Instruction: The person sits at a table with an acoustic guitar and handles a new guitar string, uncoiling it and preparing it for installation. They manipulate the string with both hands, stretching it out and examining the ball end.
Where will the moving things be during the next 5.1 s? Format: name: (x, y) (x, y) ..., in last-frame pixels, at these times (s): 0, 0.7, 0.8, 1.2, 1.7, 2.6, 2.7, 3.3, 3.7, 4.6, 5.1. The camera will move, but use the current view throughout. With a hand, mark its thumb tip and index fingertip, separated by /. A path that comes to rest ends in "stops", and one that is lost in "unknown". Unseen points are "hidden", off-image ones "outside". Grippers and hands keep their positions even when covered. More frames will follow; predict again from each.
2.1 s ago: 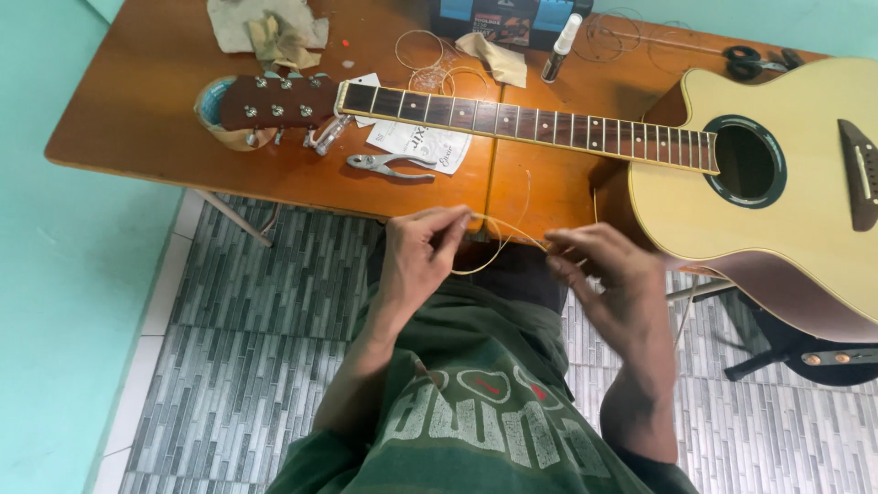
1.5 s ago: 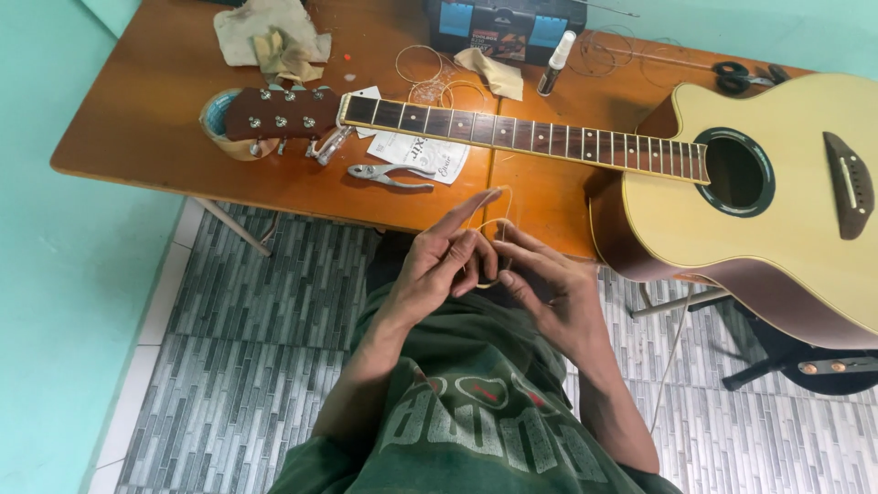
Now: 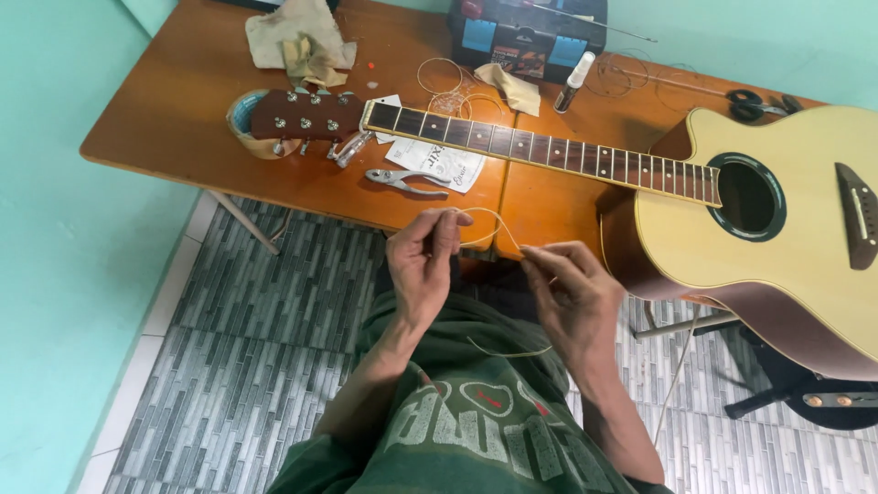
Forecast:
bronze guitar string: (491, 228) (514, 258) (510, 254) (501, 257) (517, 243) (525, 243) (527, 246) (518, 261) (510, 279) (516, 232) (532, 250)
left hand: (454, 218)/(473, 222) (482, 233)/(498, 251) (477, 227)/(489, 248) (480, 231)/(487, 252) (488, 236)/(506, 249) (500, 239)/(510, 255) (495, 236)/(506, 253) (498, 245)/(504, 261) (506, 257)/(504, 282) (471, 225)/(489, 233) (503, 253)/(514, 276)
right hand: (527, 265)/(523, 254) (539, 242)/(534, 243) (577, 225)/(561, 249) (582, 274)/(582, 244) (532, 233)/(526, 258) (532, 255)/(531, 238) (561, 244)/(551, 247) (591, 277)/(585, 267) (516, 271)/(510, 259) (526, 284)/(519, 272) (554, 253)/(553, 241)

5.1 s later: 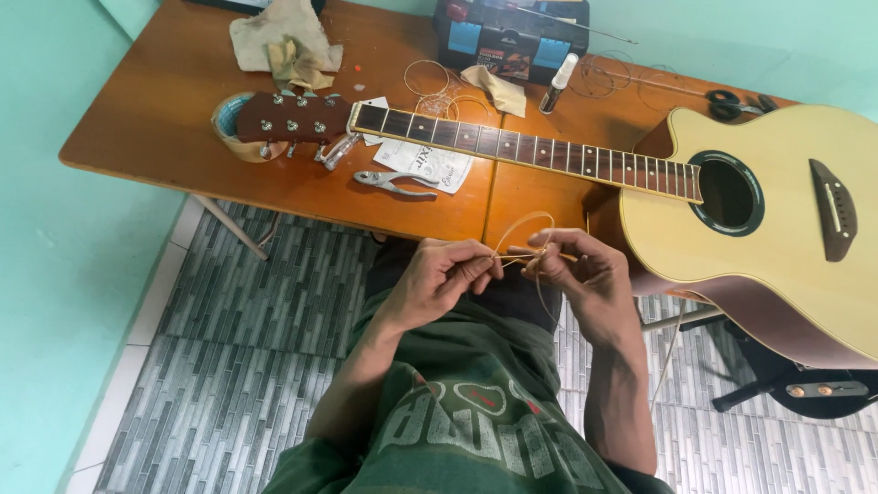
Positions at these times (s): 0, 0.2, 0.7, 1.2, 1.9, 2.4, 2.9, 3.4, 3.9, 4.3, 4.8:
bronze guitar string: (521, 250) (524, 239) (503, 258) (489, 258) (392, 259) (455, 288) (439, 238) (446, 273) (468, 286) (510, 259) (466, 245)
left hand: (493, 253)/(504, 275) (491, 253)/(499, 272) (476, 261)/(483, 274) (475, 291)/(503, 285) (150, 238)/(175, 235) (398, 235)/(414, 230) (321, 206)/(331, 197) (220, 239)/(77, 321) (459, 280)/(467, 247) (494, 265)/(501, 263) (470, 254)/(474, 238)
right hand: (543, 253)/(541, 240) (539, 244)/(535, 245) (606, 259)/(623, 242) (606, 238)/(609, 236) (598, 229)/(604, 225) (502, 325)/(487, 325) (633, 254)/(621, 258) (545, 302)/(523, 278) (496, 292)/(477, 286) (529, 262)/(529, 253) (549, 86)/(539, 93)

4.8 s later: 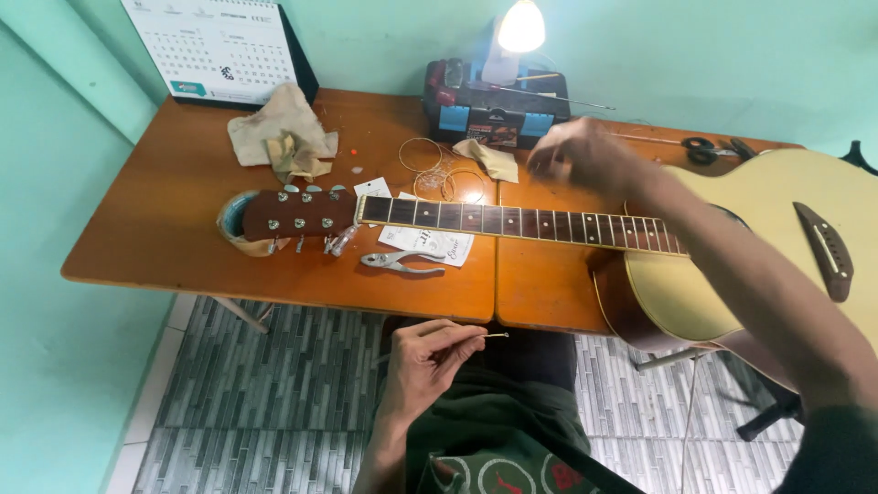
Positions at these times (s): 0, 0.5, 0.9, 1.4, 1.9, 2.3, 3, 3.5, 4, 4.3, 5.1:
bronze guitar string: (480, 336) (426, 322) (420, 331) (411, 331) (428, 348) (456, 336) (459, 341) (468, 330) (471, 340) (478, 338) (513, 240)
left hand: (485, 346)/(487, 329) (506, 288)/(507, 296) (507, 316)/(503, 309) (507, 319)/(499, 317) (471, 333)/(465, 322) (465, 330)/(462, 321) (457, 340)/(456, 336) (459, 346)/(461, 328) (468, 345)/(468, 335) (477, 346)/(480, 332) (430, 339)/(451, 324)
right hand: (536, 166)/(528, 174) (523, 81)/(532, 107) (534, 101)/(532, 119) (528, 86)/(516, 89) (454, 370)/(418, 304) (459, 376)/(421, 284) (476, 339)/(424, 301) (490, 312)/(451, 290) (471, 346)/(471, 327) (482, 344)/(483, 334) (710, 100)/(673, 88)

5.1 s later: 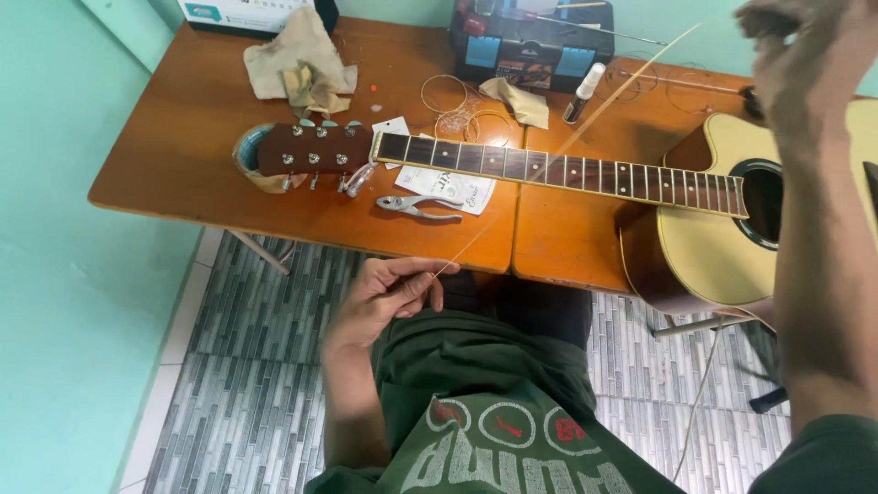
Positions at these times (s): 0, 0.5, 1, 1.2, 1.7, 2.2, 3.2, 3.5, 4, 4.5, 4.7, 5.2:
bronze guitar string: (528, 185) (418, 229) (491, 243) (469, 237) (489, 233) (485, 283) (481, 270) stops
left hand: (432, 281)/(456, 269) (414, 271)/(432, 246) (439, 296)/(456, 264) (419, 291)/(433, 274) (367, 288)/(384, 277) (476, 291)/(494, 291) (474, 276)/(490, 271) stops
right hand: (777, 30)/(734, 15) (768, 75)/(724, 50) (607, 183)/(589, 182) (606, 158)/(593, 159) (634, 164)/(618, 169) (502, 277)/(498, 283) (501, 257)/(493, 264) (499, 256)/(495, 266) (507, 248)/(493, 268) stops

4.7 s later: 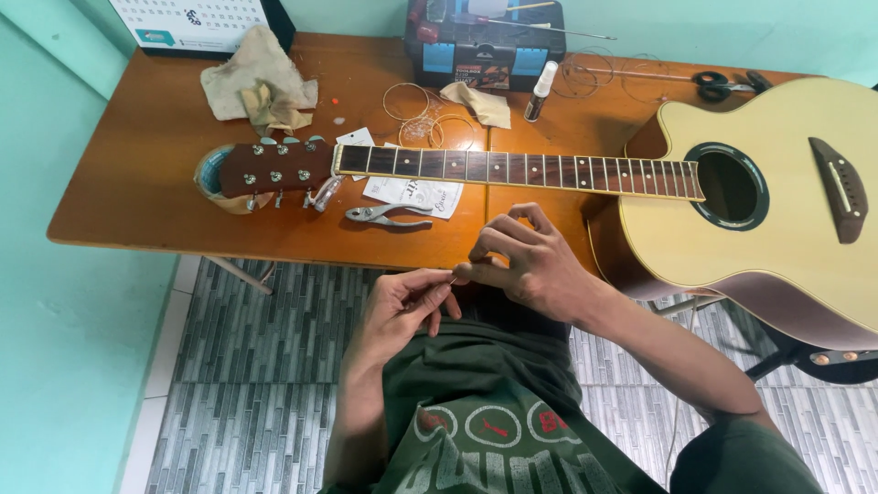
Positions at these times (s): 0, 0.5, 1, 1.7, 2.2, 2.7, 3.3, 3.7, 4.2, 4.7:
bronze guitar string: (456, 280) (454, 279) (453, 279) (455, 278) (454, 279) (459, 274) (450, 275) (459, 273) (432, 276) (441, 299)
left hand: (448, 288)/(462, 279) (448, 285)/(462, 276) (447, 285)/(463, 277) (448, 286)/(464, 278) (446, 285)/(462, 276) (446, 286)/(460, 277) (446, 282)/(460, 277) (385, 297)/(403, 295) (373, 293)/(390, 296) (422, 302)/(439, 308)
right hand: (472, 255)/(470, 274) (475, 252)/(469, 273) (478, 252)/(467, 272) (475, 251)/(468, 271) (470, 259)/(467, 274) (477, 260)/(475, 267) (461, 278)/(462, 281) (533, 244)/(529, 254) (525, 260)/(510, 255) (466, 291)/(460, 297)

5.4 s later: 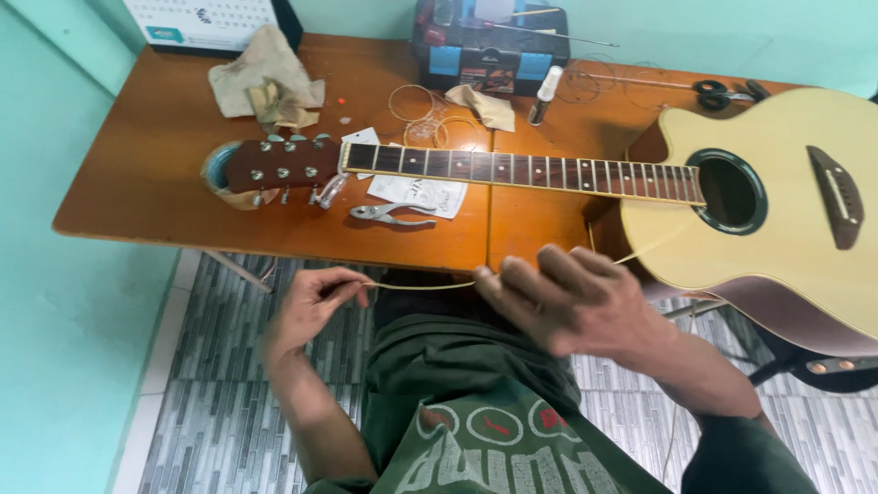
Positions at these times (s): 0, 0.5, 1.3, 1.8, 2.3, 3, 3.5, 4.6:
bronze guitar string: (439, 287) (490, 245) (490, 267) (469, 223) (497, 276) (483, 282) (496, 284) (472, 277)
left hand: (362, 280)/(375, 288) (407, 294)/(418, 284) (359, 281)/(373, 273) (230, 277)/(235, 265) (241, 283)/(245, 275) (486, 288)/(490, 312) (489, 287)/(501, 297) (478, 284)/(484, 274)
right hand: (506, 280)/(503, 283) (596, 189)/(569, 192) (605, 322)/(632, 223) (713, 178)/(699, 182) (731, 187)/(715, 197) (506, 286)/(485, 289) (510, 281)/(504, 280) (526, 42)/(529, 31)

